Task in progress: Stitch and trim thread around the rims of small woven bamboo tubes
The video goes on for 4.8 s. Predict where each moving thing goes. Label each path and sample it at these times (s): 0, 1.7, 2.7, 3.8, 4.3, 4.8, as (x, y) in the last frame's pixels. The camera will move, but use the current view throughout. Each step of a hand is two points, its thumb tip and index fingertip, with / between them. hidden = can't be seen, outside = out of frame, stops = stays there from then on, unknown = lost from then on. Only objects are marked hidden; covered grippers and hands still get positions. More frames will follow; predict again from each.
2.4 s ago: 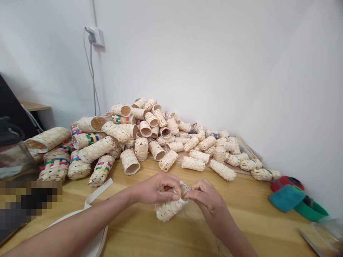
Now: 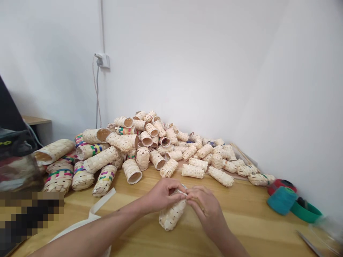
small woven bamboo tube: (173, 212) (183, 187) (179, 192) (173, 194) (175, 193) (177, 196)
needle with thin thread: (186, 196) (230, 237) (185, 209) (178, 213) (205, 230) (201, 211)
left hand: (188, 196)/(187, 197) (182, 183)/(188, 181) (180, 182)/(183, 182) (176, 178)/(179, 176) (177, 179)/(179, 178) (180, 185)/(184, 180)
right hand: (189, 199)/(187, 199) (222, 227)/(220, 211) (185, 206)/(189, 217) (180, 214)/(178, 216) (204, 223)/(200, 233) unknown

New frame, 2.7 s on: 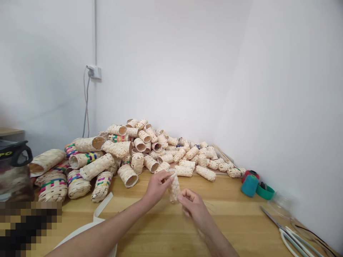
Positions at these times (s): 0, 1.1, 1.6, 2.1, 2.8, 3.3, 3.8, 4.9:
small woven bamboo tube: (173, 186) (168, 189) (169, 188) (171, 190) (179, 198) (177, 205) (173, 202) (173, 203)
needle with thin thread: (179, 196) (173, 206) (195, 210) (191, 197) (186, 183) (183, 186) (185, 184) (181, 190)
left hand: (173, 178)/(176, 177) (170, 176)/(172, 174) (170, 176)/(172, 176) (174, 180)/(176, 177) (176, 184)/(178, 169) (180, 186)/(179, 191) (180, 188)/(179, 191) (179, 193)/(180, 196)
right hand: (179, 193)/(182, 203) (174, 206)/(173, 209) (194, 204)/(191, 213) unknown

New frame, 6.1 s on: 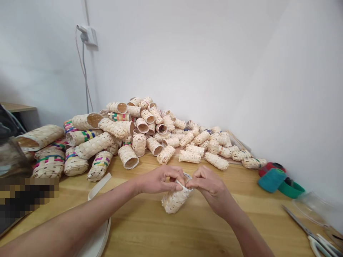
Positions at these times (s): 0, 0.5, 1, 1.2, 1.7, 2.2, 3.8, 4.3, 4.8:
small woven bamboo tube: (176, 196) (175, 197) (175, 198) (175, 199) (175, 198) (176, 198) (172, 171) (176, 174) (180, 168)
needle with thin thread: (186, 186) (188, 186) (187, 185) (187, 186) (186, 184) (188, 175) hidden (198, 177) (188, 177)
left hand: (185, 189)/(187, 193) (184, 190)/(186, 195) (184, 190)/(186, 194) (185, 191)/(186, 195) (185, 189)/(184, 192) (186, 189)/(184, 192) (178, 166)/(180, 167) (178, 168)/(182, 166) (182, 176)/(182, 178)
right hand: (194, 182)/(185, 188) (193, 182)/(187, 189) (194, 182)/(186, 189) (193, 182)/(186, 190) (191, 182)/(185, 187) (191, 177)/(189, 174) unknown

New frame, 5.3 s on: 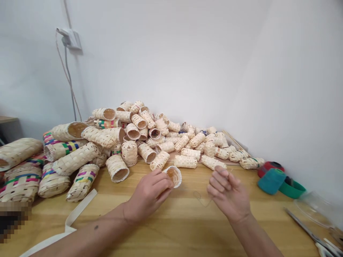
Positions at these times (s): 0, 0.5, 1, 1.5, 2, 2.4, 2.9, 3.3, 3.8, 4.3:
small woven bamboo tube: (170, 179) (171, 179) (155, 203) (161, 212) stops
needle with thin thread: (228, 173) (232, 166) (214, 167) (187, 192) (203, 179) (201, 177) (196, 178) (184, 186) (182, 189) (182, 189)
left hand: (171, 187)/(173, 190) (171, 186)/(172, 190) (170, 184)/(169, 187) (189, 199)/(192, 179) (180, 187)/(177, 194) (179, 185)/(178, 191) (181, 187)/(179, 191) (182, 187)/(177, 194) (182, 193)/(180, 198) (178, 191)/(181, 192)
right hand: (226, 174)/(225, 178) (235, 166)/(235, 168) (219, 169)/(217, 174) (188, 190)/(190, 197) (207, 175)/(205, 178) (207, 173)/(205, 176) (200, 175)/(198, 178) (191, 188)/(185, 179) (186, 190)/(183, 190) (185, 192)/(182, 192)

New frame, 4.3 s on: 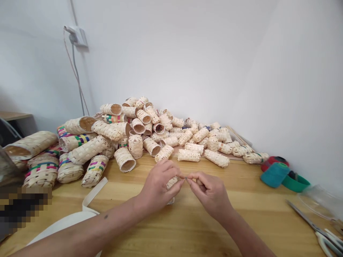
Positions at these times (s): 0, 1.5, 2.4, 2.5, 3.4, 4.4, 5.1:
right hand: (189, 180)/(186, 180) (194, 172)/(189, 165) (190, 177)/(183, 174) (190, 177)/(183, 174) (190, 178)/(183, 174) (191, 177)/(187, 178) (189, 179)/(184, 180)

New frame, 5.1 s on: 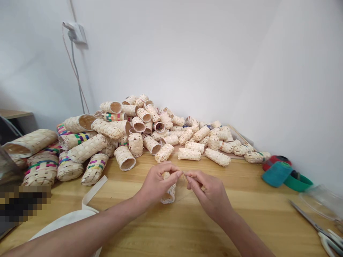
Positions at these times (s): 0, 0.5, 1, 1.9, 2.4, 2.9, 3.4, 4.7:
right hand: (190, 179)/(185, 179) (190, 179)/(185, 179) (189, 179)/(185, 178) (189, 174)/(187, 180) (192, 175)/(189, 179) (193, 174)/(190, 176) (193, 170)/(191, 175) (193, 174)/(184, 173)

